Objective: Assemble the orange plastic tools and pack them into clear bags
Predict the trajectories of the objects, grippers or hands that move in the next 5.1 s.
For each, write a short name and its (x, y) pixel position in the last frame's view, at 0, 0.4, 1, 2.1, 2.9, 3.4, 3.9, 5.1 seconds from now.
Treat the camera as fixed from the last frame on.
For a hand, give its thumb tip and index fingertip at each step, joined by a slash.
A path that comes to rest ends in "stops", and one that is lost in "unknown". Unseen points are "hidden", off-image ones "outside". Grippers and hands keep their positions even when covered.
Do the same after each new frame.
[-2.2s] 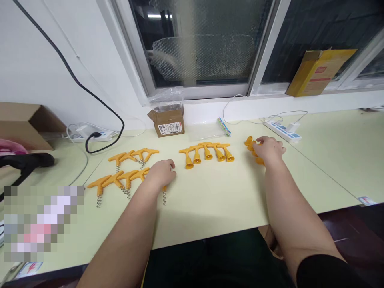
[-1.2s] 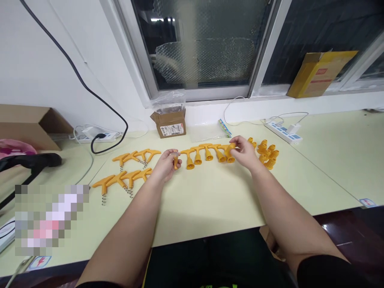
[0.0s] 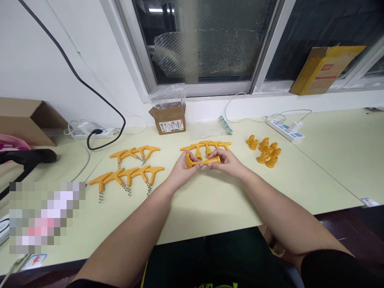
orange T-handle corkscrew: (191, 162) (194, 164) (188, 162) (190, 160) (176, 154) stops
orange T-handle corkscrew: (151, 150) (151, 150) (151, 150) (151, 150) (151, 150) (151, 150) (154, 151) (170, 148)
orange flared plastic sleeve: (214, 161) (210, 164) (208, 160) (209, 164) (178, 168) stops
left hand: (205, 163)/(193, 160) (207, 168)/(194, 165) (203, 163)/(188, 159) (201, 164)/(189, 153) (178, 156)/(171, 149) (178, 154)/(176, 152) (158, 158)/(157, 156) (173, 146)/(170, 142)
right hand: (208, 166)/(209, 160) (205, 156)/(208, 164) (210, 159)/(212, 163) (209, 164)/(210, 162) (212, 161)/(212, 159) (214, 161)/(214, 160) (248, 142)/(247, 139) (246, 142)/(246, 138)

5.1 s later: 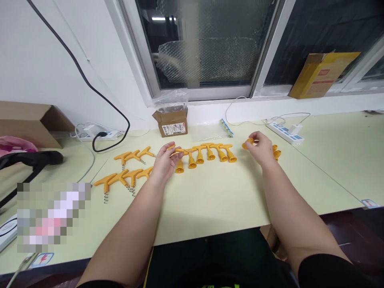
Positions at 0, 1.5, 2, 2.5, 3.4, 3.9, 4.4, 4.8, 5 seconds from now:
orange T-handle corkscrew: (174, 150) (196, 161) (193, 163) (196, 166) (201, 176) (237, 140) (241, 150) (238, 148) (238, 148)
orange flared plastic sleeve: (248, 144) (213, 162) (212, 164) (216, 168) (222, 185) (241, 154) (245, 159) stops
left hand: (176, 148)/(173, 144) (210, 163)/(195, 155) (207, 164)/(193, 154) (209, 168)/(195, 157) (213, 179)/(202, 164) (181, 159)/(178, 153) (171, 175)/(167, 165) (164, 176)/(169, 168) (163, 174)/(168, 170)
right hand: (247, 144)/(247, 140) (209, 156)/(211, 161) (213, 164)/(213, 159) (211, 160)/(211, 161) (213, 177)/(213, 174) (235, 145)/(239, 143) (238, 156)/(238, 153) (242, 144)/(243, 139) (244, 143)/(247, 139)

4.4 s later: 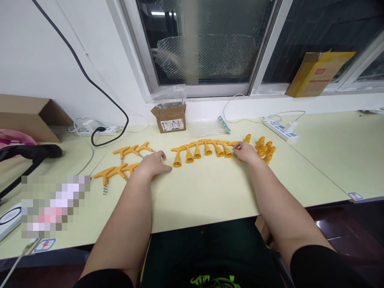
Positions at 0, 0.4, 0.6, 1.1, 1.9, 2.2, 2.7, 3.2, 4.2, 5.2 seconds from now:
orange T-handle corkscrew: (160, 167) (161, 166) (160, 164) (159, 156) (174, 147) (181, 148) (185, 152) (188, 156) (193, 163) (168, 164)
orange flared plastic sleeve: (247, 139) (247, 140) (247, 140) (246, 140) (218, 145) (213, 148) (209, 152) (209, 156) (209, 163) (172, 181)
left hand: (168, 169)/(164, 160) (161, 170)/(167, 163) (161, 168)/(166, 164) (159, 159)/(162, 155) (181, 142)/(174, 148) (188, 145)/(180, 150) (192, 147)/(185, 151) (202, 158)/(190, 157) (205, 167)/(191, 166) (171, 160)/(167, 157)
right hand: (234, 152)/(234, 149) (238, 141)/(240, 136) (240, 139)/(243, 136) (240, 143)/(242, 138) (216, 147)/(217, 141) (209, 153)/(210, 147) (207, 156)/(207, 151) (205, 162)/(204, 156) (204, 156)/(208, 164) (206, 166)/(206, 162)

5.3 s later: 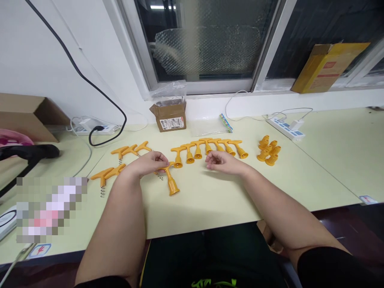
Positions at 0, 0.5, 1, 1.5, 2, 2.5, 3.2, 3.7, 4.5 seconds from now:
orange T-handle corkscrew: (168, 169) (177, 174) (177, 174) (177, 174) (177, 174) (177, 174) (177, 174) (177, 174) hidden
orange T-handle corkscrew: hidden hidden (153, 164) (146, 146) (155, 143) (161, 143) (178, 150) (181, 151) (190, 155)
orange flared plastic sleeve: (262, 157) (262, 157) (262, 157) (262, 157) (262, 157) (261, 155) (219, 149) (213, 152) (210, 156)
left hand: (172, 167)/(167, 164) (171, 166)/(165, 162) (159, 170)/(156, 165) (153, 151)/(148, 142) (157, 139)/(155, 137) (161, 136)/(159, 142) (180, 142)/(176, 150) (184, 143)/(180, 150) (196, 151)/(190, 155)
right hand: (208, 167)/(207, 163) (208, 169)/(207, 165) (211, 164)/(211, 162) (255, 138)/(258, 139) (261, 148)/(266, 148) (260, 153)/(266, 150) (218, 150)/(218, 146) (212, 156)/(213, 150) (207, 161)/(207, 154)

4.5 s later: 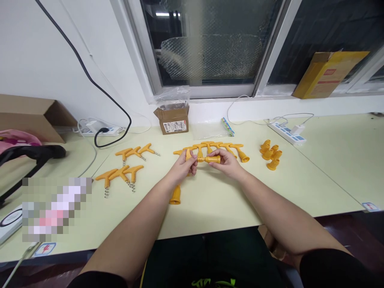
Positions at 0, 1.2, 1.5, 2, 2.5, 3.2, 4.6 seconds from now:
orange T-handle corkscrew: (193, 158) (191, 160) (190, 160) (191, 161) (190, 160) (187, 157) (201, 173)
orange flared plastic sleeve: (213, 159) (210, 163) (209, 161) (211, 166) (209, 162) (205, 158) (208, 188)
left hand: (198, 154)/(193, 158) (204, 164)/(190, 160) (203, 164)/(190, 159) (204, 167)/(192, 161) (203, 162)/(191, 159) (197, 157)/(186, 157) (189, 161)/(189, 161)
right hand: (209, 164)/(210, 157) (208, 161)/(210, 167) (208, 165)/(208, 163) (208, 160)/(208, 170) (207, 167)/(208, 163) (208, 165)/(207, 156) (206, 200)/(202, 188)

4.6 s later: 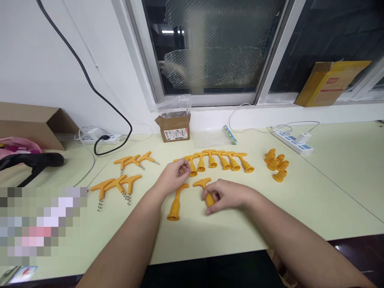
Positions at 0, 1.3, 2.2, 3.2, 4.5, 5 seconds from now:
orange T-handle corkscrew: (203, 185) (215, 172) (215, 175) stops
orange T-handle corkscrew: (131, 181) hidden (154, 169) (173, 165) (180, 170) (184, 171)
orange flared plastic sleeve: (210, 202) (218, 187) stops
orange flared plastic sleeve: (272, 165) (272, 165) (272, 165) (274, 164) (232, 168) (221, 169)
left hand: (191, 171)/(190, 171) (150, 180)/(151, 172) (159, 168)/(158, 164) (174, 158)/(174, 155) (185, 160)/(182, 157) (189, 162)/(186, 158)
right hand: (209, 217)/(204, 201) (223, 172)/(224, 171) (222, 173)/(223, 172) (274, 156)/(276, 155) (228, 160)/(230, 157) (218, 171)/(216, 166)

